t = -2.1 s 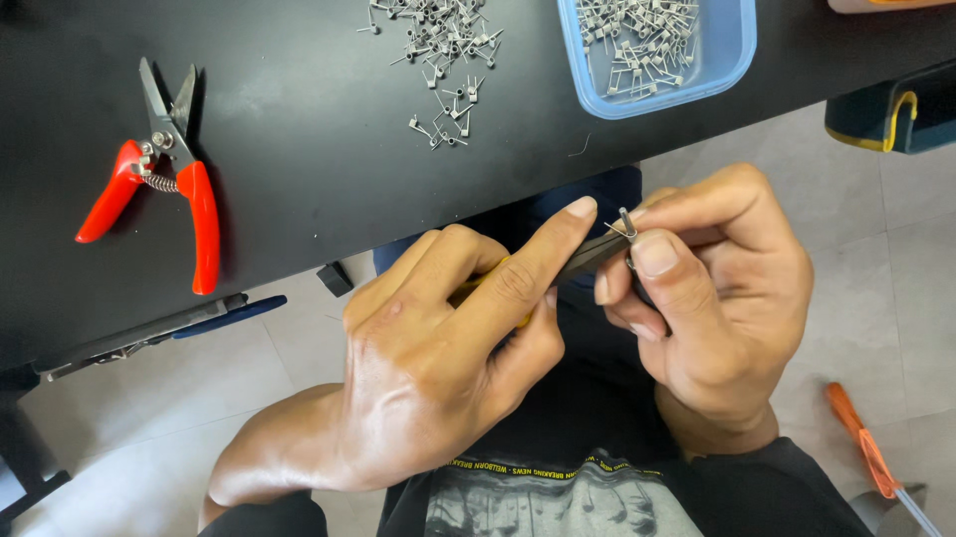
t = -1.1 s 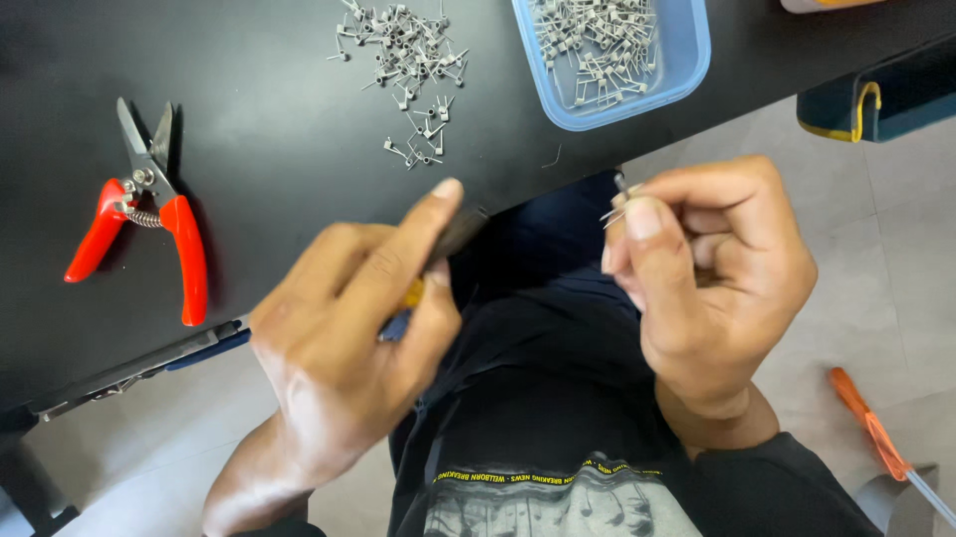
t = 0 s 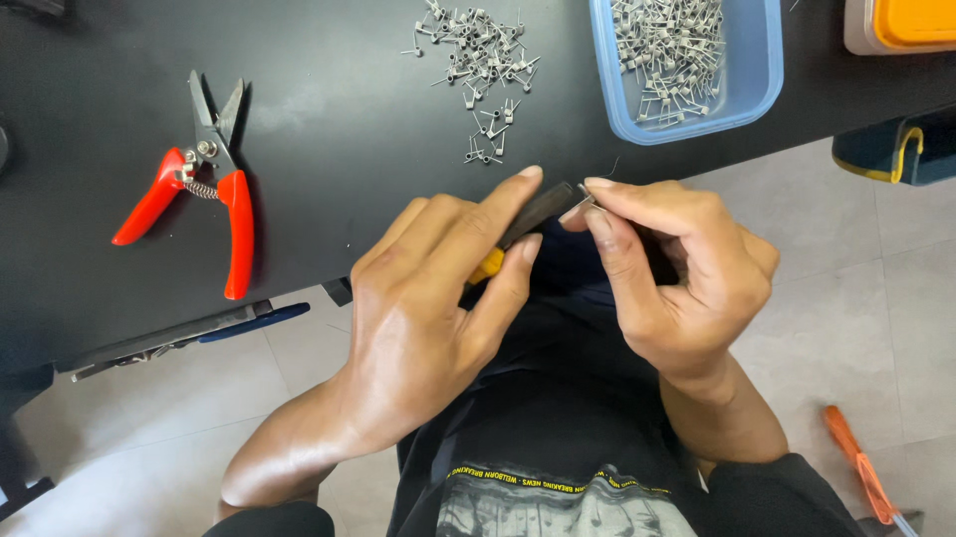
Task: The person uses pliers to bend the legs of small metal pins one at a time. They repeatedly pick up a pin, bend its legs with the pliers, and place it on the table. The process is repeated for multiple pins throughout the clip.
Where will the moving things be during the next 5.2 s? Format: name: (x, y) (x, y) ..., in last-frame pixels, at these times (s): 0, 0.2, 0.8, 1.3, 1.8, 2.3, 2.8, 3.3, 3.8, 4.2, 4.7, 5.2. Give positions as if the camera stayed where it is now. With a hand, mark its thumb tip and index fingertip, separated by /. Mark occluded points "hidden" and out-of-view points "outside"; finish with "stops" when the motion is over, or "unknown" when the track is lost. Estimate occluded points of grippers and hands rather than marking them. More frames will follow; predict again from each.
yellow-handled flat pliers: (490, 257) (507, 264) (521, 301) (512, 296) (541, 297) (534, 295) (511, 281) (450, 167) (462, 252) (511, 268) (527, 275) (538, 297)
black-handled metal rod tool: (630, 231) (639, 235) (648, 279) (660, 263) (658, 283) (667, 275) (683, 259) (653, 207) (589, 261) (646, 243) (663, 251) (676, 262)
small coiled metal pin: (589, 201) (597, 207) (631, 242) (654, 228) (649, 246) (659, 241) (667, 227) hidden hidden hidden hidden hidden
small coiled metal pin: hidden hidden hidden hidden hidden hidden hidden hidden (538, 233) (603, 212) (618, 217) (645, 231)
left hand: (532, 238)/(529, 173) (524, 249)/(554, 188) (542, 276)/(577, 229) (536, 273)/(565, 220) (564, 272)/(605, 224) (552, 266)/(602, 220) (529, 254)/(568, 202) (456, 160)/(453, 148) (521, 236)/(524, 228) (535, 256)/(558, 196) (544, 260)/(573, 201) (555, 271)/(589, 220)
right hand: (598, 207)/(604, 190) (608, 214)/(622, 197) (651, 244)/(644, 237) (686, 246)/(664, 222) (670, 248)/(668, 244) (676, 232)/(662, 241) (690, 221)/(693, 229) (641, 177)/(630, 125) (555, 252)/(543, 213) (611, 215)/(624, 207) (627, 222)/(640, 210) (661, 236)/(669, 220)

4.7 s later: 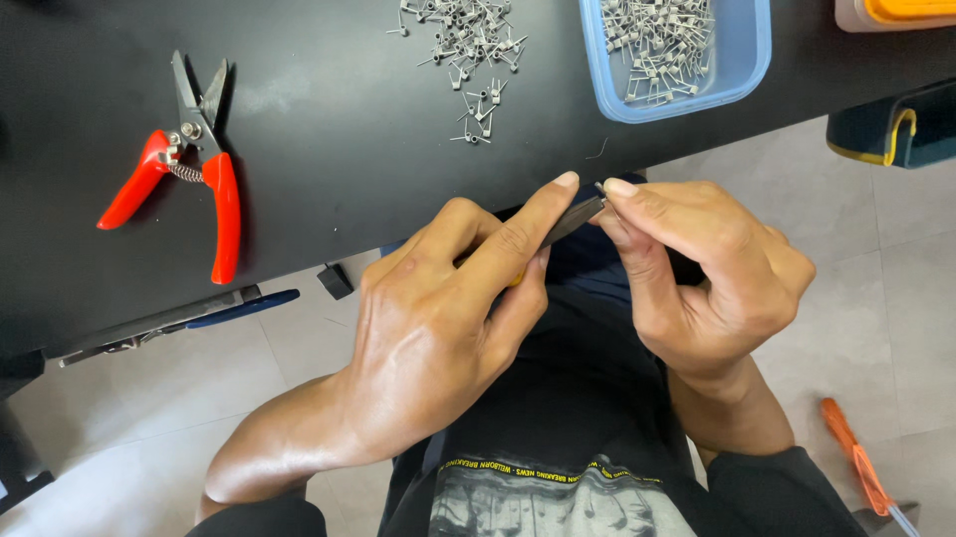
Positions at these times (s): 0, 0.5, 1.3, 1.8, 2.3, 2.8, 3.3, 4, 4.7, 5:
yellow-handled flat pliers: (514, 261) (525, 282) (534, 277) (542, 288) (524, 284) (529, 279) (449, 158) (458, 236) (513, 260) (517, 274)
black-handled metal rod tool: (650, 236) (663, 246) (656, 263) (660, 274) (662, 264) (688, 248) (681, 178) (595, 251) (650, 224) (654, 234)
small coiled metal pin: (605, 201) (631, 215) (649, 225) (654, 237) (655, 228) (677, 216) hidden hidden hidden hidden
small coiled metal pin: hidden hidden hidden hidden hidden hidden hidden (549, 217) (608, 191) (619, 202)
left hand: (532, 246)/(559, 185) (543, 257)/(574, 203) (541, 253)/(592, 216) (560, 259)/(604, 216) (540, 251)/(590, 210) (537, 249)/(586, 206) (475, 144)/(454, 135) (533, 223)/(529, 220) (523, 244)/(552, 180) (529, 258)/(557, 194)
right hand: (613, 207)/(627, 194) (647, 220)/(656, 205) (678, 238)/(674, 226) (671, 239)/(678, 235) (674, 221)/(662, 235) (705, 212)/(706, 217) (678, 147)/(674, 96) (571, 231)/(571, 217) (619, 203)/(626, 181) (631, 212)/(645, 194)

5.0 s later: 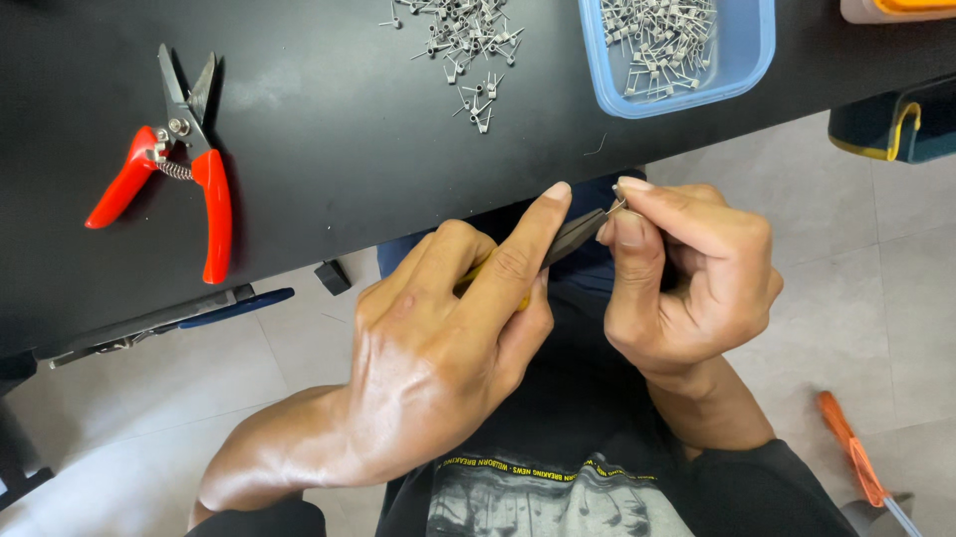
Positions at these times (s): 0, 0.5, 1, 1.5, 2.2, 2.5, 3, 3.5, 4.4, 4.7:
yellow-handled flat pliers: (514, 277) (514, 291) (529, 277) (530, 300) (530, 284) (404, 264) (177, 260) (585, 353) (312, 262) (256, 243)
black-handled metal rod tool: (654, 236) (660, 285) (658, 265) (669, 280) (676, 255) (714, 266) (750, 272) (766, 275) (760, 267) (688, 210)
red-handled snips: (178, 149) (178, 149) (178, 149) (178, 149) (178, 149) (178, 149) (219, 207) (643, 321) (650, 304) (277, 176)
small coiled metal pin: (618, 203) (642, 250) (653, 226) (656, 244) (659, 222) (715, 234) (777, 233) (827, 239) (820, 237) hidden
left hand: (526, 260)/(554, 195) (538, 263)/(581, 216) (540, 257)/(589, 212) (556, 280)/(602, 223) (545, 259)/(589, 202) (435, 230)/(447, 167) (227, 255)/(235, 223) (647, 397)/(667, 269) (659, 371)/(641, 250) (318, 202)/(256, 154)
right hand: (631, 213)/(645, 194) (662, 247)/(655, 256) (683, 245)/(679, 227) (677, 241)/(667, 239) (670, 231)/(683, 223) (749, 238)/(751, 236) (804, 248)/(780, 249) (833, 250)/(799, 271) (836, 247)/(780, 270) (698, 170)/(711, 108)

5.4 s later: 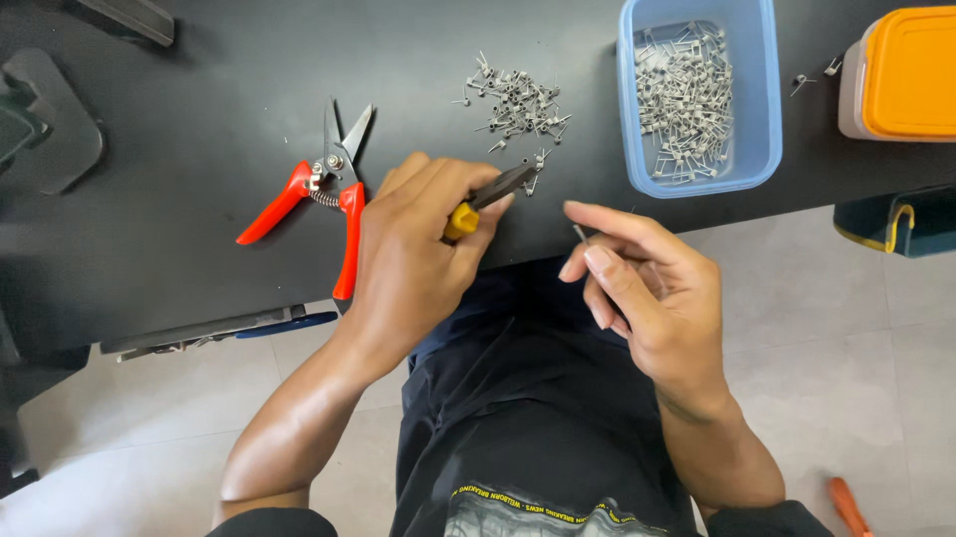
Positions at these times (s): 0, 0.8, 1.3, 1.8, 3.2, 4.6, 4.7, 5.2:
yellow-handled flat pliers: (465, 216) (531, 284) (564, 316) (561, 336) (573, 316) (467, 209) (472, 215) (481, 257)
black-handled metal rod tool: (611, 268) (672, 268) (695, 296) (694, 338) (695, 312) (607, 261) (604, 263) (595, 288)
small coiled metal pin: hidden (638, 235) (663, 263) (677, 304) (687, 281) hidden hidden hidden
left hand: (503, 195)/(494, 192) (559, 282)/(579, 225) (583, 305)/(613, 252) (582, 317)/(626, 280) (574, 292)/(631, 258) (484, 198)/(480, 194) (507, 212)/(481, 197) (534, 257)/(530, 262)
right hand: (593, 251)/(574, 209) (650, 241)/(651, 227) (670, 274)/(684, 256) (696, 303)/(682, 306) (699, 274)/(706, 278) (592, 239)/(570, 211) (587, 240)/(566, 216) (570, 274)/(576, 255)

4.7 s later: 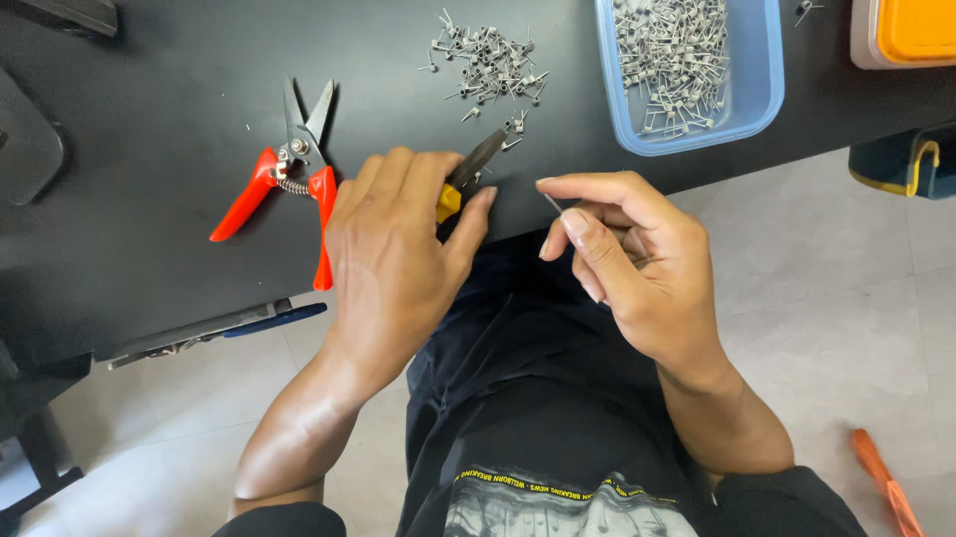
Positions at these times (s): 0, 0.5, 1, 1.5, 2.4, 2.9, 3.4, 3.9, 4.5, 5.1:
yellow-handled flat pliers: (448, 197) (453, 244) (499, 278) (527, 296) (514, 300) (547, 304) (537, 296) (484, 273) (483, 218) (522, 267)
black-handled metal rod tool: (590, 239) (581, 268) (639, 251) (653, 265) (663, 272) (660, 293) (670, 277) (685, 265) (600, 241) (653, 243)
small coiled metal pin: hidden (527, 237) (601, 222) (620, 232) (656, 238) (652, 261) (657, 247) (667, 234) hidden hidden
small coiled metal pin: hidden hidden (482, 160) (482, 160) (482, 160) (482, 160) (482, 160) (482, 160) (549, 208) (612, 216)
left hand: (485, 190)/(456, 176) (509, 239)/(507, 245) (528, 261)/(545, 199) (537, 269)/(564, 221) (533, 276)/(564, 233) (562, 276)/(600, 238) (547, 264)/(590, 223) (505, 245)/(533, 197) (535, 206)/(535, 202) (536, 254)/(568, 194)
right hand: (570, 216)/(547, 190) (553, 254)/(558, 232) (606, 222)/(613, 214) (629, 245)/(639, 220) (684, 251)/(678, 236) (670, 260)/(667, 257) (673, 240)/(680, 240) (688, 228)/(690, 237) (570, 227)/(572, 217) (617, 217)/(632, 205)

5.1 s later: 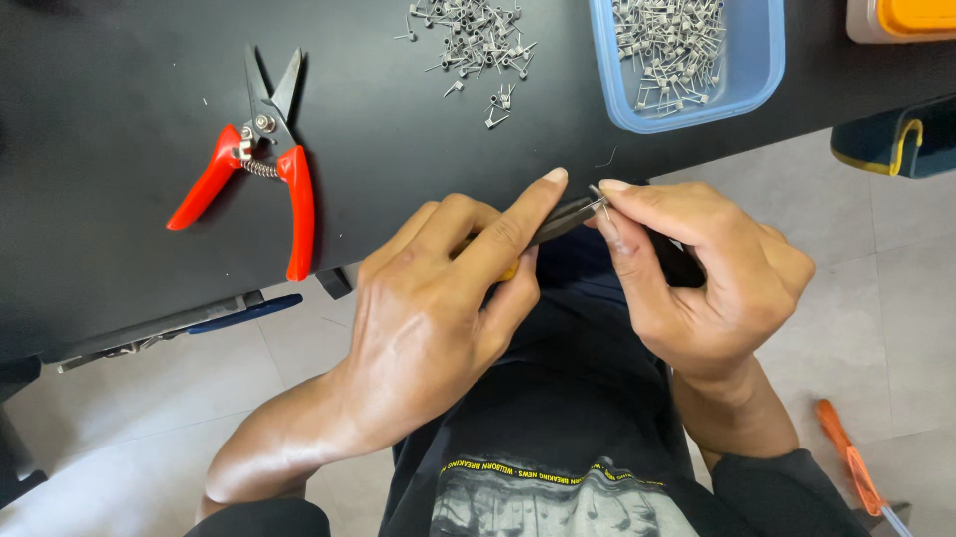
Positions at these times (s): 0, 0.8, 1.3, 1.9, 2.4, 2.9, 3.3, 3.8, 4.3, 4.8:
yellow-handled flat pliers: (506, 258) (531, 305) (515, 292) (541, 281) (522, 310) (529, 283) (524, 289) (482, 141) (462, 146) (450, 152)
black-handled metal rod tool: (644, 231) (667, 261) (656, 280) (658, 270) (674, 272) (675, 257) (683, 266) (676, 201) (617, 212) (591, 209)
small coiled metal pin: (600, 203) (634, 228) (635, 244) (651, 233) (664, 242) (655, 225) (667, 235) hidden hidden hidden
left hand: (521, 244)/(555, 180) (546, 280)/(564, 220) (539, 267)/(577, 221) (548, 254)/(594, 215) (545, 284)/(594, 239) (531, 254)/(586, 206) (535, 261)/(586, 218) (481, 151)/(507, 97) (484, 132)/(472, 117) (459, 146)/(465, 123)
right hand: (606, 204)/(622, 191) (649, 242)/(659, 217) (653, 240)/(643, 246) (676, 246)/(678, 237) (677, 232)/(655, 245) (663, 230)/(684, 219) (692, 232)/(691, 231) (666, 173)/(649, 124) (604, 188)/(579, 154) (575, 181)/(548, 158)

